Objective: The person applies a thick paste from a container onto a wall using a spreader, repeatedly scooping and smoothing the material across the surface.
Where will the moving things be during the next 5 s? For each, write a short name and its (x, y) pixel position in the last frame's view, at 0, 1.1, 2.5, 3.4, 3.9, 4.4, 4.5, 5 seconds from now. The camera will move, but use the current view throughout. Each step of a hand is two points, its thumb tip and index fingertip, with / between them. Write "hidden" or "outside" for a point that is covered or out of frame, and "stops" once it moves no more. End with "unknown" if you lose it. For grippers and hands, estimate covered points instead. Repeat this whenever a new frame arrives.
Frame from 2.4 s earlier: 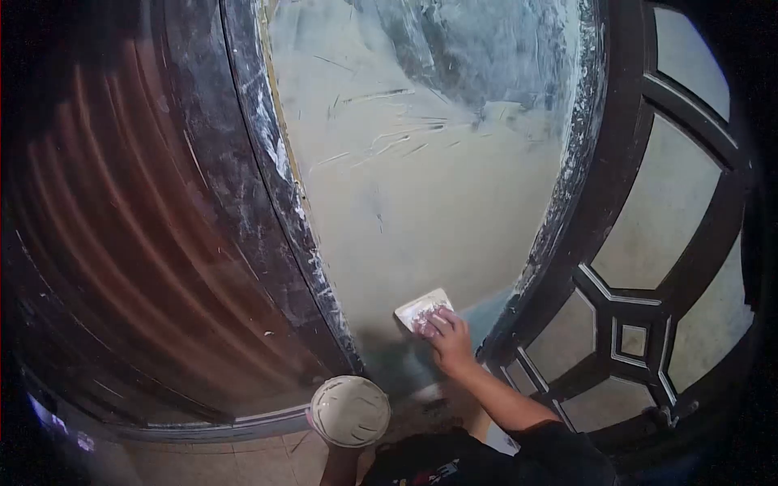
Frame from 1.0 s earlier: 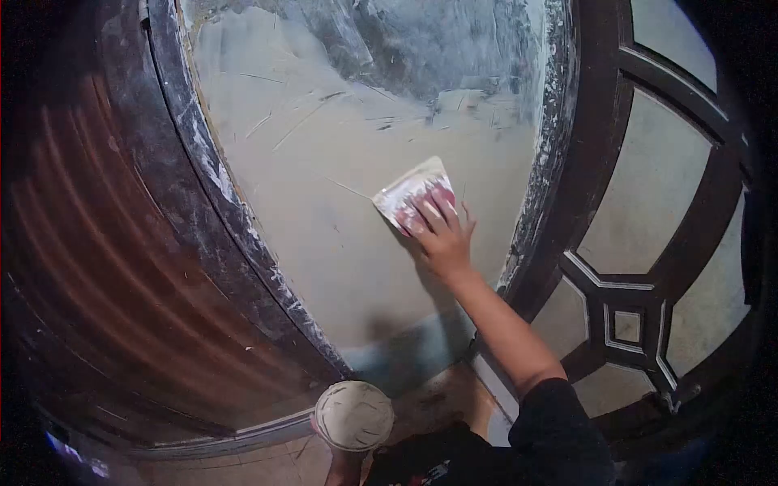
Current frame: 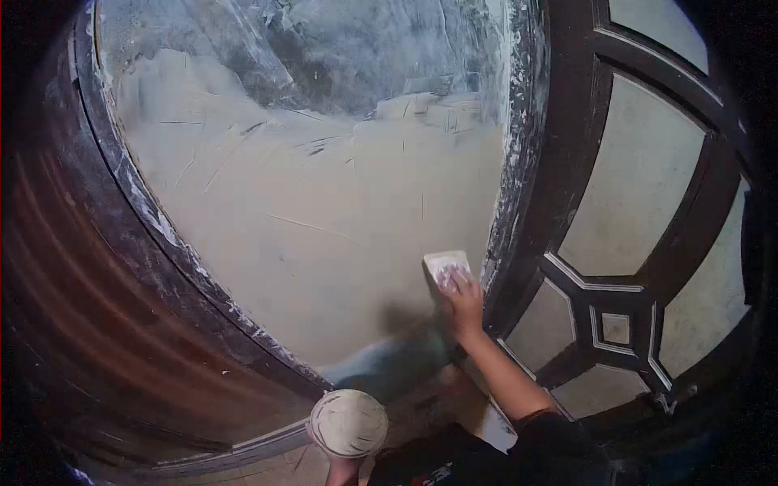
round tub of white paste: hidden (333, 433) (341, 399) (370, 367) (373, 363) hidden hidden hidden
red plastic spreader: (449, 272) (405, 313) (393, 352) (394, 345) (394, 324) (376, 337) (377, 339) (354, 337)
right hand: (448, 296)/(439, 280) (400, 328)/(405, 311) (402, 342)/(401, 324) (407, 343)/(390, 325) (427, 336)/(421, 331) (404, 322)/(386, 324) (389, 322)/(372, 321) (357, 336)/(335, 320)

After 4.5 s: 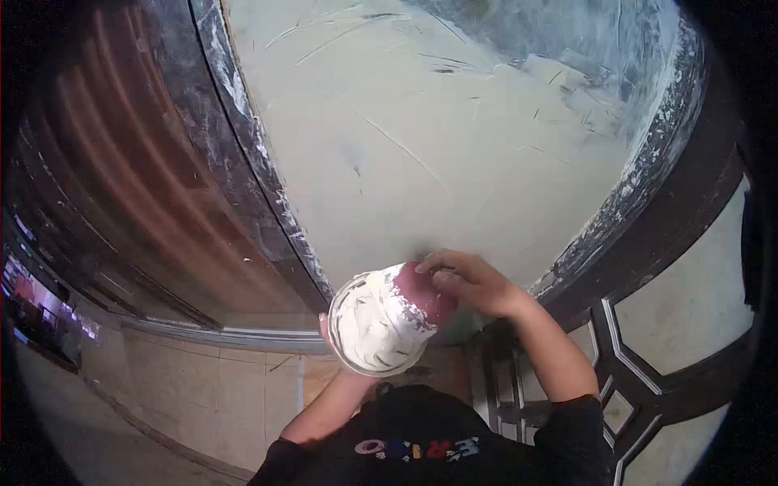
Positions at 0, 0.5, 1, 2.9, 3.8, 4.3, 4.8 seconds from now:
red plastic spreader: (418, 296) (397, 284) (398, 291) (527, 301) (614, 125) (592, 108) (605, 100)
right hand: (440, 286)/(423, 275) (402, 285)/(387, 257) (410, 285)/(388, 257) (539, 302)/(536, 292) (621, 125)/(635, 112) (604, 119)/(612, 95) (614, 106)/(628, 87)

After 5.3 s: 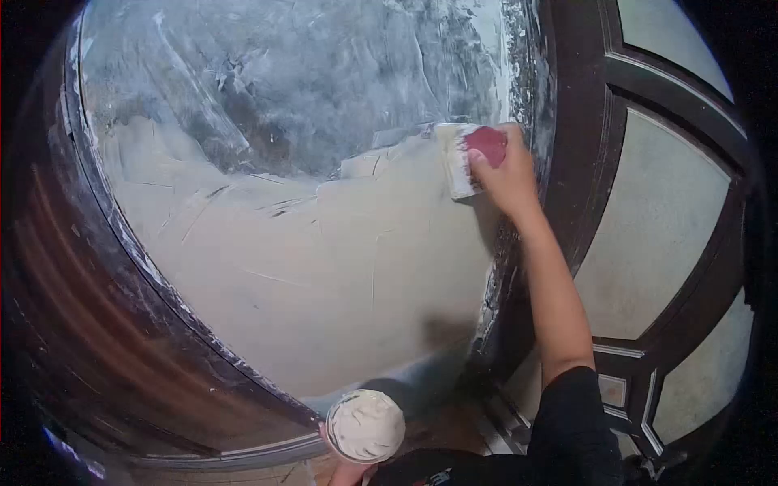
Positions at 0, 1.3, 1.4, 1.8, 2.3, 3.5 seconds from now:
round tub of white paste: hidden (352, 431) (348, 434) (322, 451) (340, 440) (311, 449)
red plastic spreader: (472, 157) (331, 290) (271, 266) (451, 316) (264, 305) (419, 330)
right hand: (474, 154)/(492, 136) (336, 287)/(353, 269) (283, 266)/(301, 244) (459, 317)/(468, 309) (274, 314)/(279, 290) (431, 330)/(431, 324)

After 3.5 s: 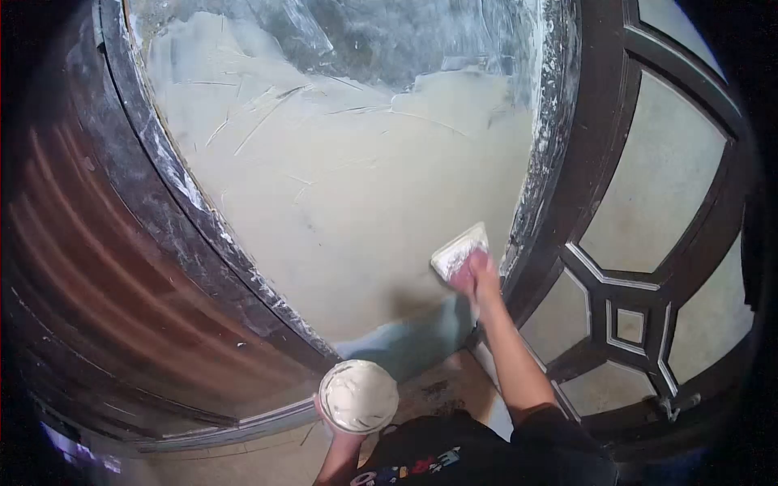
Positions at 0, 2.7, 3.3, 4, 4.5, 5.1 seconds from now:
round tub of white paste: (357, 396) (449, 387) (406, 408) (365, 424) (354, 427) (366, 417)
red plastic spreader: (462, 258) (448, 226) (432, 257) (385, 287) (404, 318) (419, 315)
left hand: (311, 396)/(347, 371) (406, 394)/(437, 362) unknown
right hand: (475, 255)/(472, 252) (465, 226)/(460, 217) (444, 268)/(442, 259) (396, 289)/(398, 283) (411, 314)/(416, 310) (429, 314)/(430, 309)

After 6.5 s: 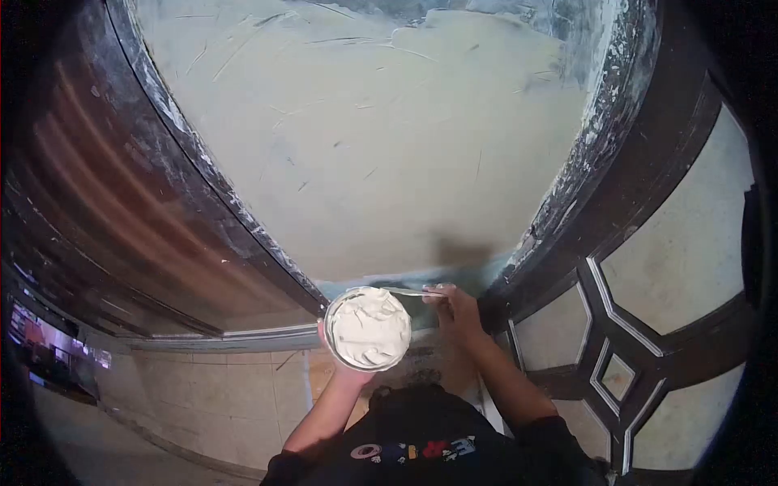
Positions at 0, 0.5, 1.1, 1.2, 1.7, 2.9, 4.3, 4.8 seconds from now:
round tub of white paste: (367, 329) (407, 342) (425, 348) (425, 348) (408, 344) (355, 332) (357, 314) (362, 319)
red plastic spreader: (416, 293) (429, 293) (455, 291) (454, 292) (461, 275) (374, 270) (369, 259) (407, 271)
left hand: (317, 320)/(363, 295) (356, 333)/(405, 310) (367, 341)/(411, 313) (367, 340)/(410, 312) (356, 345)/(396, 310) (286, 331)/(345, 280) (291, 308)/(342, 270) (318, 322)/(361, 283)
right hand: (433, 301)/(429, 293) (448, 304)/(440, 293) (456, 294)/(457, 262) (455, 293)/(452, 260) (472, 274)/(468, 252) (404, 301)/(392, 301) (381, 257)/(370, 237) (423, 273)/(425, 254)

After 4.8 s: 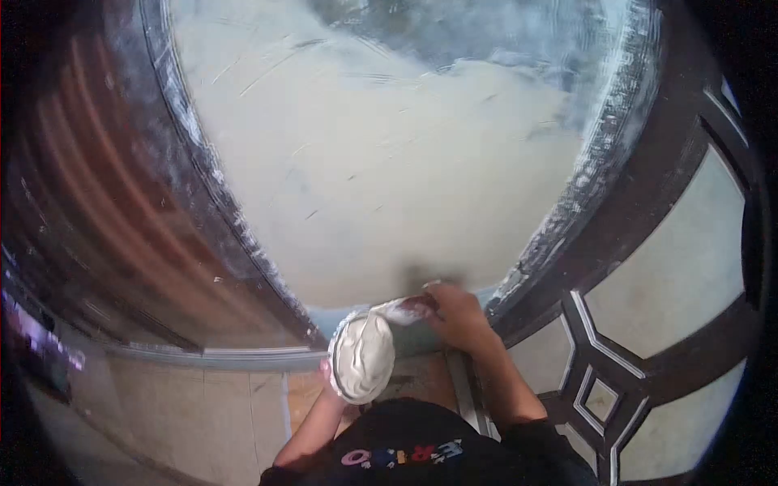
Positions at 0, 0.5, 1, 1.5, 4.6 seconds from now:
round tub of white paste: (361, 356) (374, 363) (378, 368) (372, 362) hidden
red plastic spreader: (405, 310) (451, 295) (537, 151) (529, 143) (511, 225)
left hand: (319, 360)/(358, 320) (323, 359)/(369, 327) (324, 362)/(378, 331) (320, 356)/(366, 325) unknown
right hand: (421, 312)/(423, 293) (464, 289)/(463, 284) (558, 160)/(555, 158) (552, 153)/(554, 147) (527, 236)/(518, 233)

